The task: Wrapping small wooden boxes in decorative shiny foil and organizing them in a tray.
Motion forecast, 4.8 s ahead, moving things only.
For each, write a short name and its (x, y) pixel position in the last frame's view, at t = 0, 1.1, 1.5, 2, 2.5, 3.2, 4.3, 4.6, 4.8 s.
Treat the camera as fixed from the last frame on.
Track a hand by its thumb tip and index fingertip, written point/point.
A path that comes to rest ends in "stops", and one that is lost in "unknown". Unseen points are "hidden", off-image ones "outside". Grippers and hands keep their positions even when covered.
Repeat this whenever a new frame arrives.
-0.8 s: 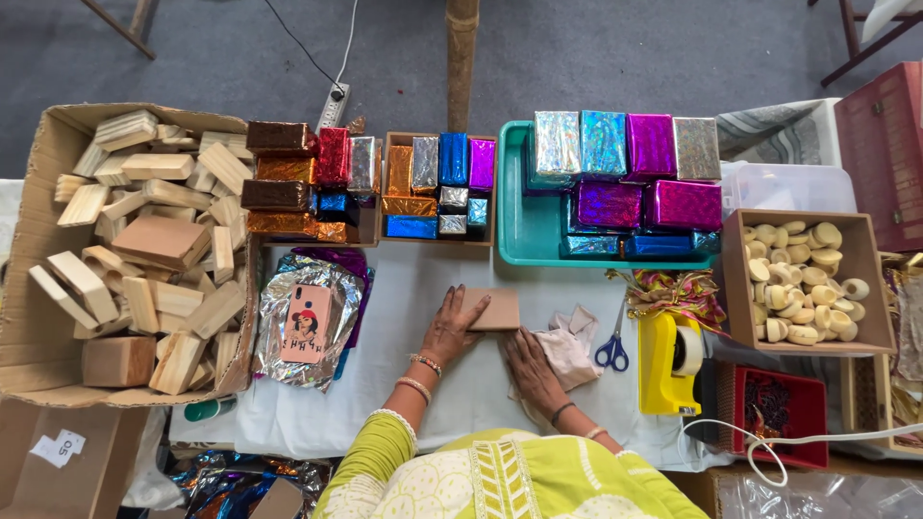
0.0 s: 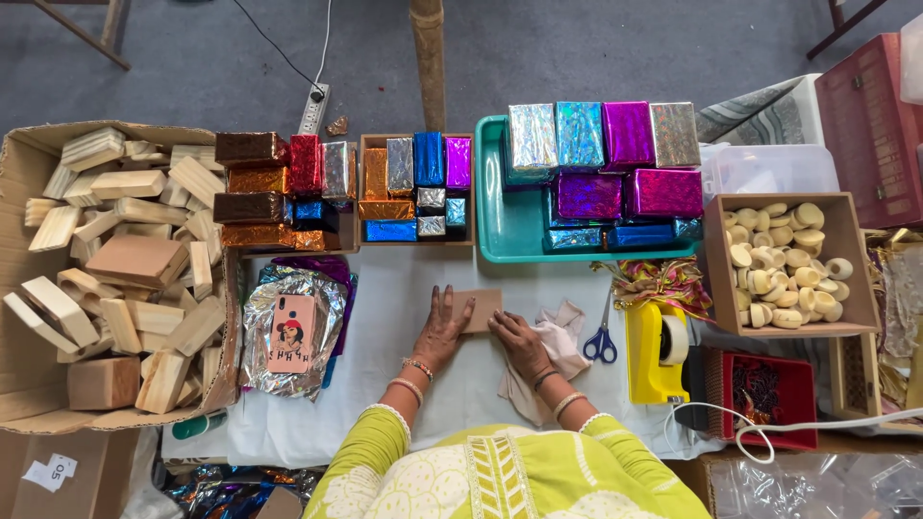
small brown wooden box: (475, 310) (467, 310) (467, 310) (455, 308) stops
phone in pink cartoon case: (291, 333) (291, 333) (291, 333) (283, 327) (283, 323) (281, 323) (277, 318) stops
silver foil sheet: (293, 334) (293, 334) (293, 334) (293, 334) (293, 334) (286, 318) (305, 322) (314, 302) (329, 300)
left hand: (470, 334)/(473, 298) (395, 455)/(375, 419) (327, 396)/(324, 393) (316, 328)/(296, 319) (302, 339)/(294, 339) (304, 350)/(300, 352) (303, 336)/(262, 307) (297, 332)/(252, 306) (299, 332)/(252, 305)
right hand: (498, 334)/(489, 319) (501, 334)/(498, 306) (501, 330)/(500, 303) (438, 333)/(435, 325) (351, 319)/(346, 321) (325, 307)/(329, 319) (322, 310)/(323, 312) (333, 274)/(331, 277) (362, 255)/(354, 256)

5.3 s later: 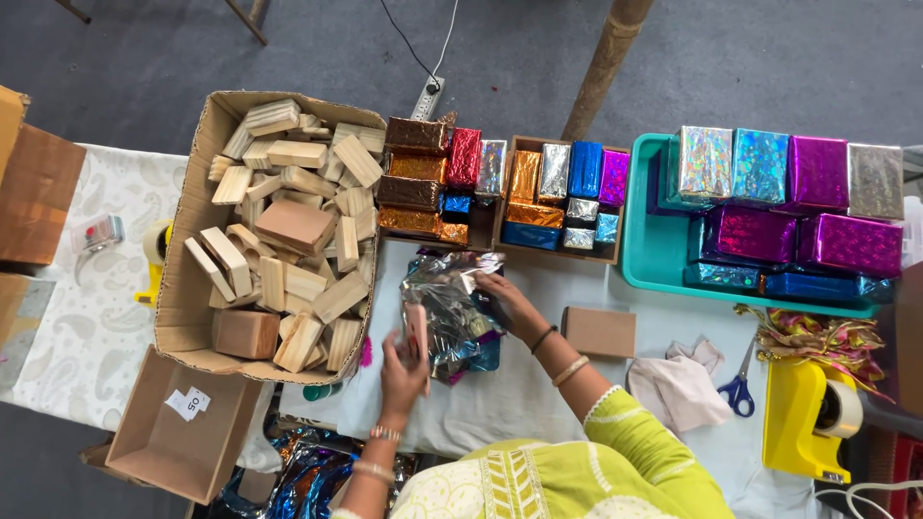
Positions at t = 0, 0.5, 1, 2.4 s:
small brown wooden box: (598, 332) (598, 332) (598, 332) (633, 345)
phone in pink cartoon case: (417, 334) (466, 334) hidden (471, 330)
silver foil sheet: (453, 300) (410, 298) (432, 285) (639, 403)
left hand: (428, 355)/(400, 331) (484, 329)/(470, 322) (450, 328)/(440, 304) (632, 360)/(637, 304)
right hand: (484, 277)/(472, 276) (429, 282)/(425, 292) (459, 294)/(452, 303) (661, 339)/(658, 337)

